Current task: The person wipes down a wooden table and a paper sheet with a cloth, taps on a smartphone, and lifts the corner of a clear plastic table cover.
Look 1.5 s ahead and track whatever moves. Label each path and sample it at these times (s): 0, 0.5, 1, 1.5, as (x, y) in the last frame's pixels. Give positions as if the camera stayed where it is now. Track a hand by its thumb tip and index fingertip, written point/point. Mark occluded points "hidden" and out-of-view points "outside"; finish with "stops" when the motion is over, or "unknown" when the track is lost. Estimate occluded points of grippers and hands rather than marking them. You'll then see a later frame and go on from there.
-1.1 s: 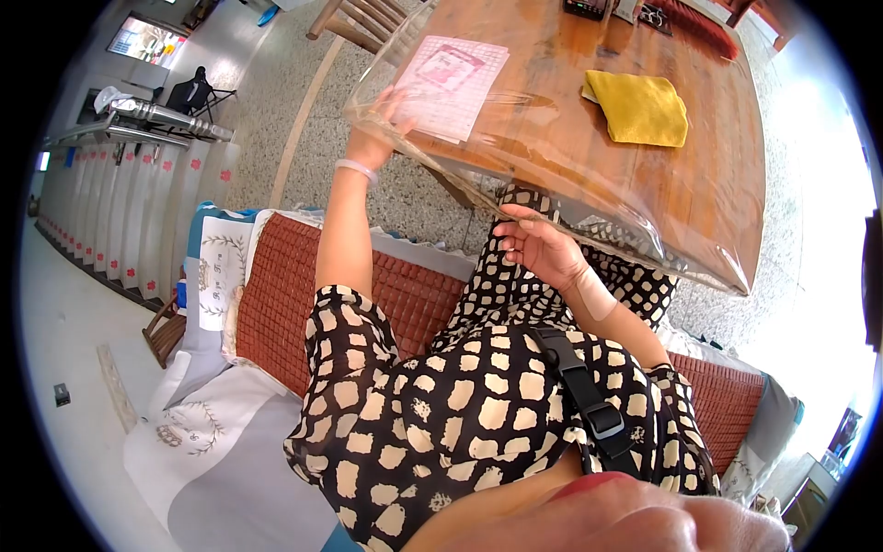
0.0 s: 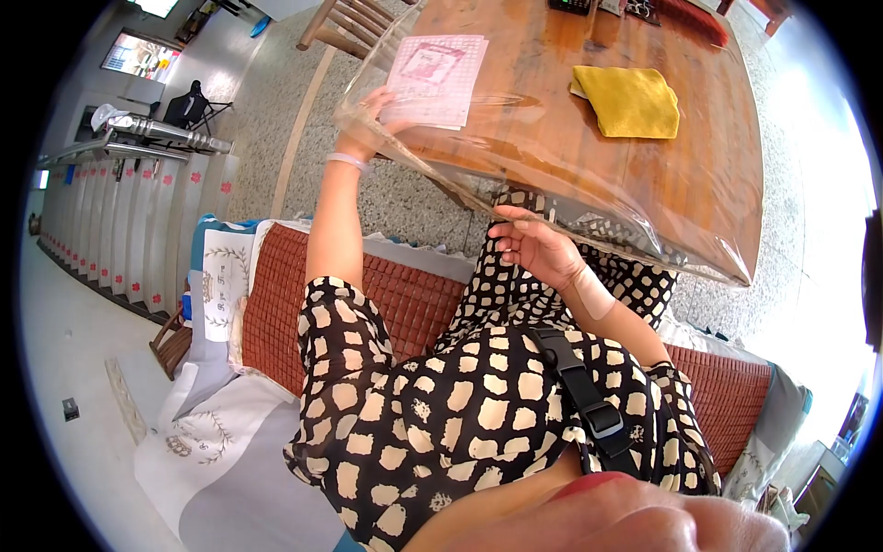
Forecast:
left hand: (406, 124)/(389, 96) (394, 122)/(389, 101) (384, 121)/(393, 109) (375, 121)/(391, 108)

